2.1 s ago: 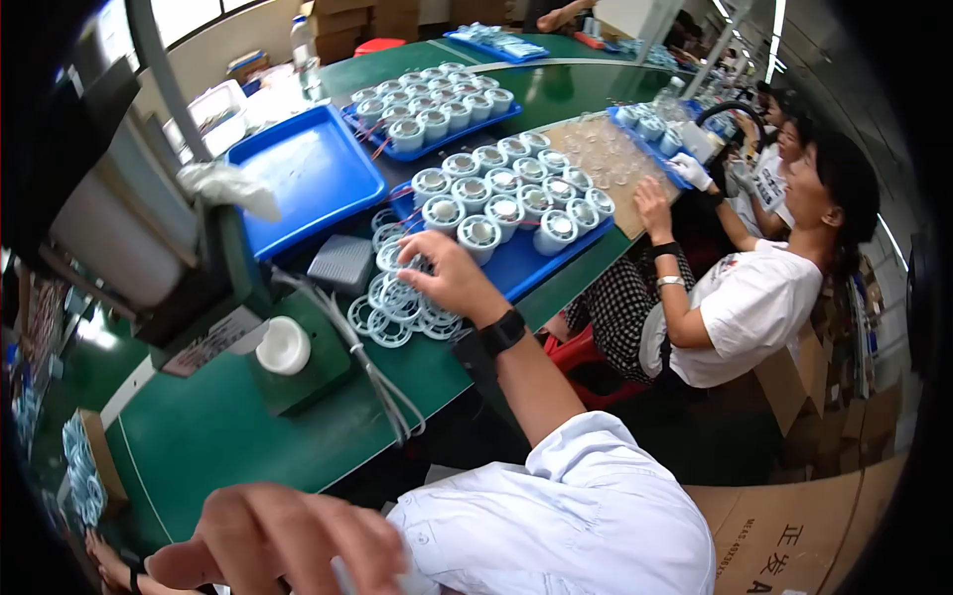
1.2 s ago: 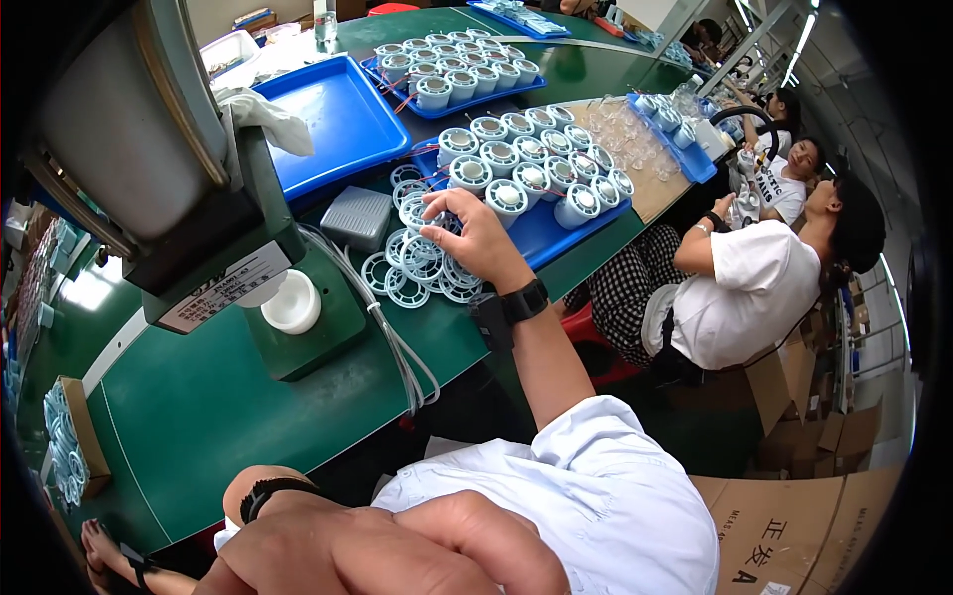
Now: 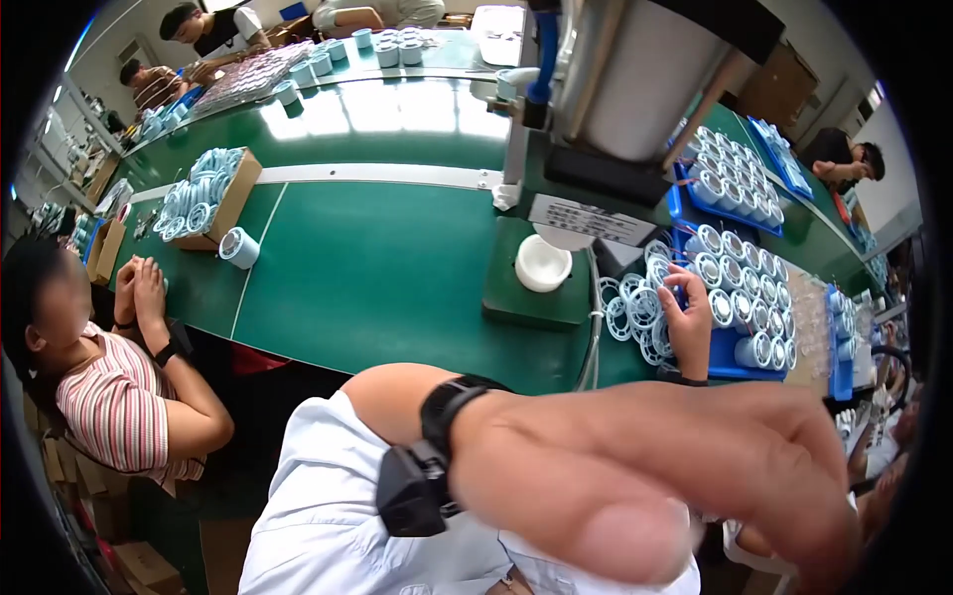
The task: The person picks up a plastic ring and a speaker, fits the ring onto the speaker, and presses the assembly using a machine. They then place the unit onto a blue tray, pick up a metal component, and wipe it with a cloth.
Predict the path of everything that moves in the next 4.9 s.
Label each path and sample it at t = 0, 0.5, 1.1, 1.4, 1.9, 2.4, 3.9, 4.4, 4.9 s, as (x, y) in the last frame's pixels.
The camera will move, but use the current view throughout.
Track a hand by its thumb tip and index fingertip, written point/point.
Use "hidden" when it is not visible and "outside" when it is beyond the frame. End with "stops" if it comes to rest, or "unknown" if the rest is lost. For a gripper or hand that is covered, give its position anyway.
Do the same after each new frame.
light blue cylindrical speaker: (238, 247) (238, 247) (238, 247) (277, 263) (357, 294) (520, 353) stops
light blue plastic ring: hidden hidden hidden hidden (644, 296) (542, 349) (522, 355) stops
left hand: (445, 576)/outside (143, 511)/(215, 586) (586, 543)/(622, 562) (258, 248)/(261, 206) (365, 317)/(350, 272) (519, 393)/(517, 327) (515, 382)/(520, 327) stops
right hand: (662, 289)/(670, 282) (648, 287)/(655, 282) (662, 282)/(666, 279) (666, 286)/(671, 281) (635, 322)/(647, 309) (541, 391)/(549, 362) (522, 387)/(524, 334) (528, 386)/(524, 314) (529, 391)/(527, 324)

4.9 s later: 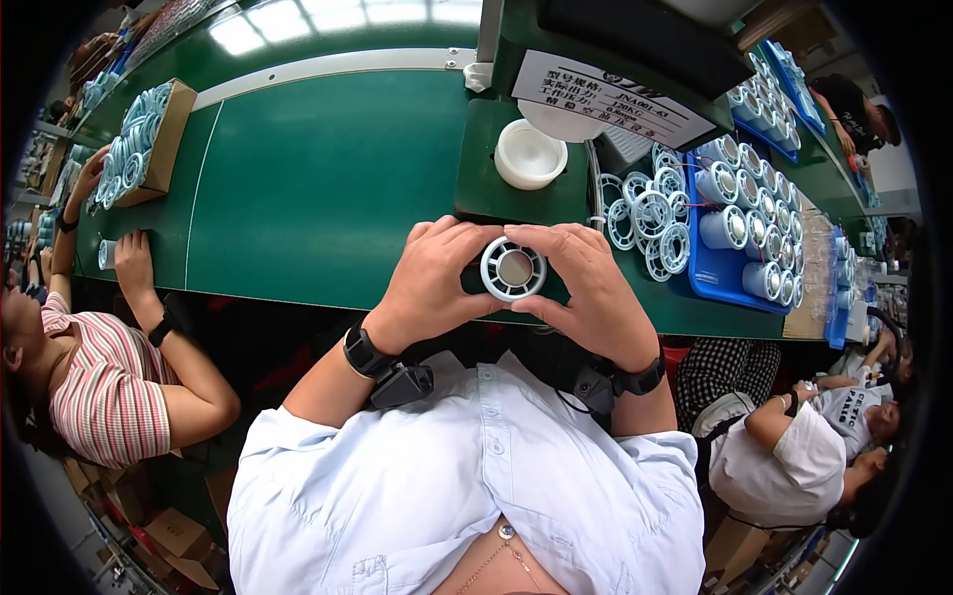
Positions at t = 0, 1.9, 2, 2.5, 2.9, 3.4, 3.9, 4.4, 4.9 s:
light blue cylindrical speaker: (512, 268) (544, 143) (544, 141) (543, 155) (553, 154) (751, 275) (764, 278) stops
light blue plastic ring: (512, 268) (539, 131) (540, 129) (540, 138) (543, 141) (747, 270) (764, 267) stops
left hand: (503, 298)/(507, 237) (538, 174)/(528, 121) (537, 175)/(528, 124) (499, 156)/(496, 105) (412, 125)/(403, 98) (399, 131)/(400, 103) (395, 134)/(396, 110) (426, 146)/(431, 128) (419, 123)/(426, 129)
right hand: (517, 310)/(514, 228) (631, 202)/(649, 160) (631, 195)/(647, 154) (615, 166)/(614, 148) (532, 169)/(551, 122) (715, 272)/(756, 254) (685, 237)/(681, 208) (682, 204)/(675, 197) (700, 208)/(695, 207)

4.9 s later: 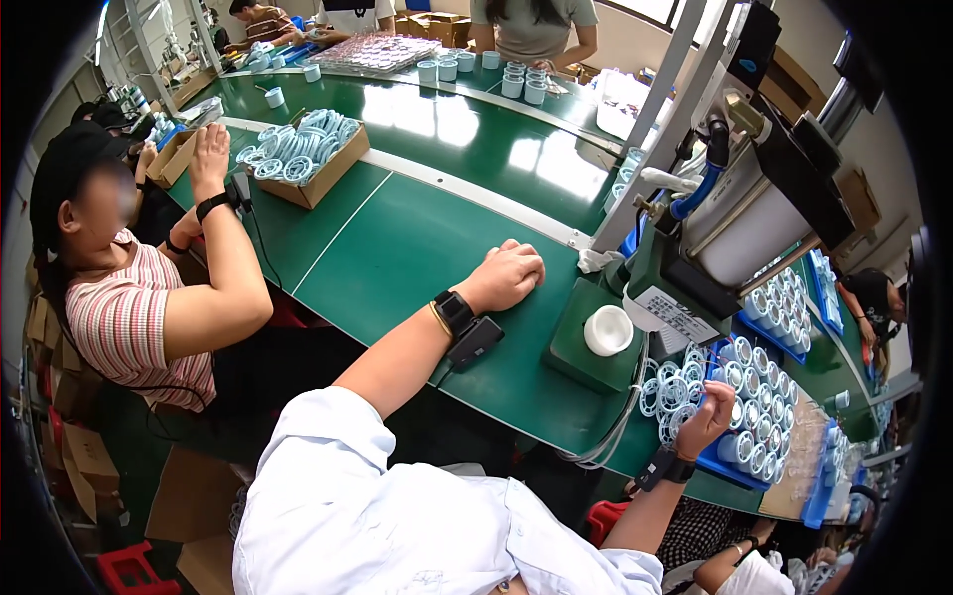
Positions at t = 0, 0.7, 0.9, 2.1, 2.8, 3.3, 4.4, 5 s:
light blue cylindrical speaker: hidden hidden hidden (431, 258) (522, 372) (573, 407) (605, 325) (595, 331)
light blue plastic ring: hidden hidden hidden hidden (676, 388) (567, 410) (606, 319) (630, 316)
left hand: (531, 276)/(534, 282) (534, 283)/(536, 288) (535, 289)/(539, 287) (421, 266)/(434, 234) (508, 397)/(527, 349) (554, 435)/(574, 384) (611, 354)/(614, 313) (535, 265)/(533, 241)
right hand: (709, 393)/(705, 392) (724, 391)/(712, 374) (727, 398)/(725, 381) (724, 402)/(726, 395) (663, 404)/(690, 374) (563, 431)/(585, 380) (680, 381)/(697, 359) (658, 354)/(660, 347)

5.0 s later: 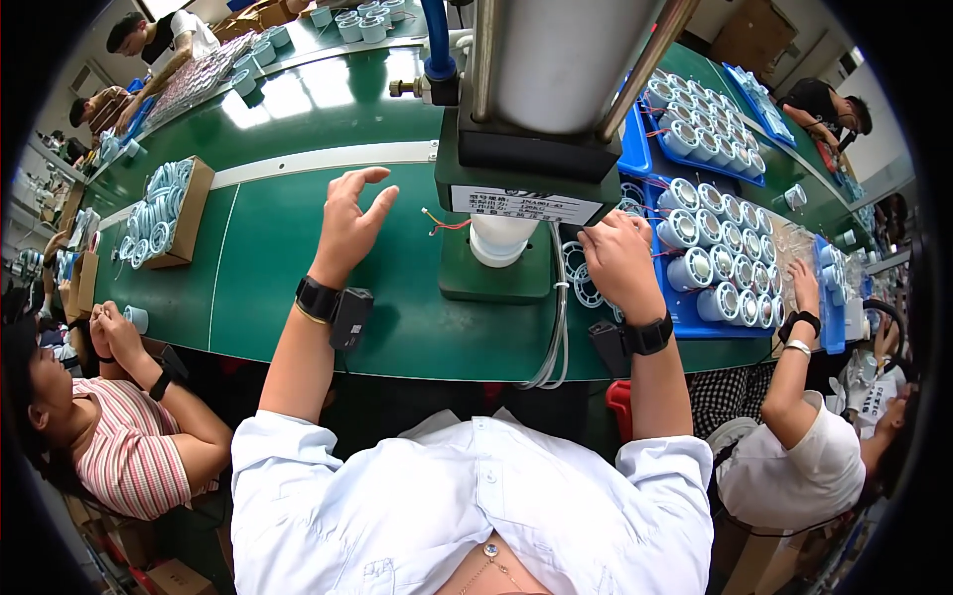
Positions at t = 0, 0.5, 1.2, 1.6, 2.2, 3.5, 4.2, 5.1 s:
light blue cylindrical speaker: (718, 303) (718, 303) (718, 303) (728, 302) (753, 301) (720, 142) (743, 148) (743, 148)
light blue plastic ring: (727, 300) (727, 300) (727, 300) (736, 298) (762, 298) (723, 136) (745, 139) (745, 139)
light blue cylindrical speaker: (500, 235) (549, 198) (681, 298) (692, 298) (714, 313) (689, 139) (720, 140) (720, 140)
light blue plastic ring: (529, 205) (551, 193) (686, 295) (698, 295) (721, 310) (693, 133) (725, 133) (725, 133)
blue tray filled with speakers: (712, 259) (712, 259) (712, 259) (720, 262) (732, 264) (710, 126) (730, 129) (730, 129)
blue plastic tray: (634, 143) (634, 143) (634, 143) (634, 143) (634, 143) (634, 143) (615, 102) (746, 143)
left hand: (400, 199)/(391, 175) (383, 212)/(378, 193) (384, 216)/(383, 195) (384, 221)/(381, 199) (379, 218)/(365, 204) (361, 243)/(361, 228) (386, 224)/(377, 211) (391, 224)/(392, 206)
right hand: (583, 233)/(583, 224) (543, 231)/(570, 177) (722, 337)/(733, 329) (730, 326)/(725, 320) (744, 328)/(743, 321) (725, 157)/(714, 167) (624, 166)/(633, 166) (748, 261)/(748, 258)

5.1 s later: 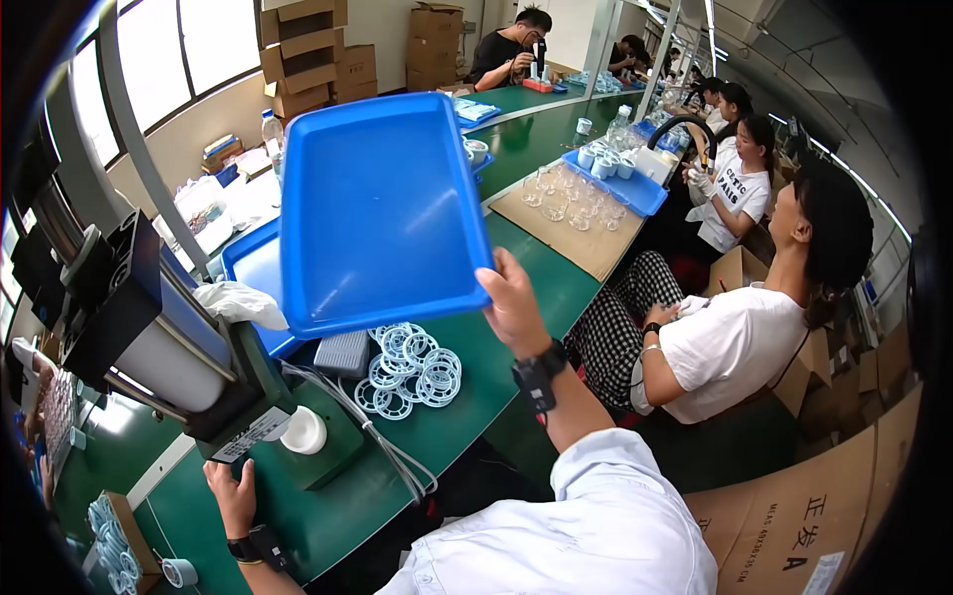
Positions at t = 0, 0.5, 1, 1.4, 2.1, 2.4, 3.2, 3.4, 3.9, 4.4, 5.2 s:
light blue cylindrical speaker: (179, 573) (179, 573) (179, 573) (179, 573) (252, 512) (305, 508) (339, 508) (345, 496) (350, 493) (340, 495) (339, 498)
light blue plastic ring: hidden hidden hidden hidden hidden hidden (387, 343) (402, 351) (332, 500) stops
blue plastic tray: (384, 213) (512, 303) (487, 289) stops
left hand: (246, 467)/(236, 453) (252, 466)/(239, 448) (255, 469)/(238, 449) (233, 509)/(216, 496) (261, 530)/(231, 504) (319, 522)/(285, 492) (354, 527)/(318, 490) (365, 515)/(326, 480) (378, 503)/(339, 470) stops
right hand: (479, 275)/(479, 270) (561, 365)/(556, 358) (500, 349)/(505, 351) (494, 345)/(493, 341) (392, 360)/(391, 340) (387, 375)/(388, 355) (385, 333)/(388, 326) (408, 305)/(406, 304) (385, 486)/(370, 482) (375, 508)/(341, 480) (374, 513)/(326, 470)

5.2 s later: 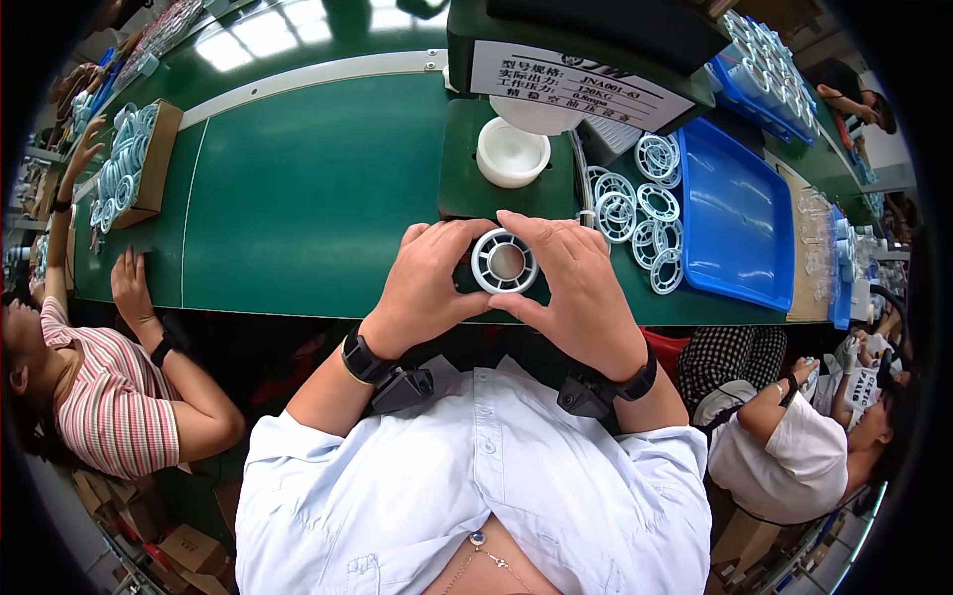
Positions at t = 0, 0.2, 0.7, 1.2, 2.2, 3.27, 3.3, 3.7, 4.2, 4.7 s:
light blue cylindrical speaker: (505, 262) (504, 260) (513, 145) (513, 139) (714, 145) (789, 191) stops
light blue plastic ring: (505, 262) (505, 260) (514, 139) (516, 126) (727, 144) (799, 191) stops
left hand: (499, 298)/(496, 230) (501, 295)/(495, 229) (510, 202)/(489, 120) (521, 178)/(503, 120) (377, 143)/(377, 120) (391, 139)/(384, 123) (392, 139)/(386, 122) (384, 151)/(380, 130) (390, 150)/(387, 128) (407, 155)/(403, 133)
right hand: (499, 305)/(507, 215) (496, 309)/(503, 219) (639, 239)/(675, 182) (614, 168)/(620, 137) (692, 158)/(718, 129) (700, 199)/(710, 168) (696, 200)/(705, 170) (680, 201)/(682, 175) (656, 170)/(664, 148) (677, 174)/(675, 155)

